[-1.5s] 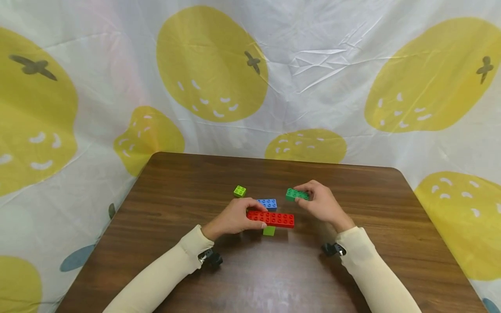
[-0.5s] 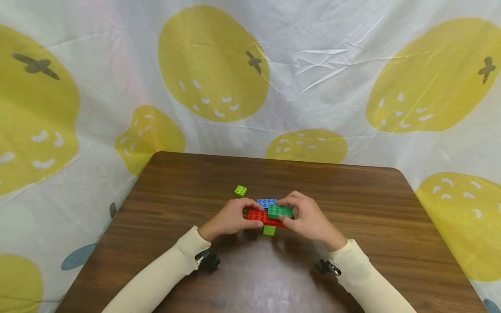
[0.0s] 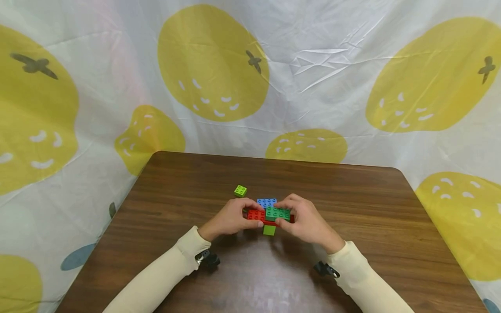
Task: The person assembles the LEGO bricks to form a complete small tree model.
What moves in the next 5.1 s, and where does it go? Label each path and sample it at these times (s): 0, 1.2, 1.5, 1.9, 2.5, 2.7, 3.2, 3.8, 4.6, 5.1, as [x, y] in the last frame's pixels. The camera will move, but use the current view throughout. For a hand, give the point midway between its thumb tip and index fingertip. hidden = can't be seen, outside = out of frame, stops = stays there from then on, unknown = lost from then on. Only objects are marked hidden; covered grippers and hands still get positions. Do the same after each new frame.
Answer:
small lime green square brick: [240, 191] [240, 191] [240, 191] [240, 191] [240, 191] [240, 191] [240, 191] [240, 191] [243, 190] [251, 199]
left hand: [265, 214] [266, 214] [265, 214] [262, 205] [247, 186] [245, 185] [247, 187] [245, 187] [249, 187] [257, 195]

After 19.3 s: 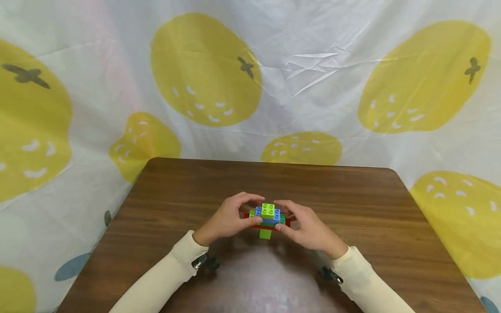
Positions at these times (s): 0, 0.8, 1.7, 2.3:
dark green rectangular brick: [274, 222] [273, 222] [273, 217] [274, 208]
blue rectangular brick: [268, 217] [267, 217] [268, 209] [268, 200]
small lime green square brick: [268, 210] [268, 210] [268, 200] [269, 192]
red brick bar with lime green trunk: [266, 228] [266, 228] [267, 225] [268, 217]
left hand: [266, 207] [259, 213] [257, 212] [259, 206]

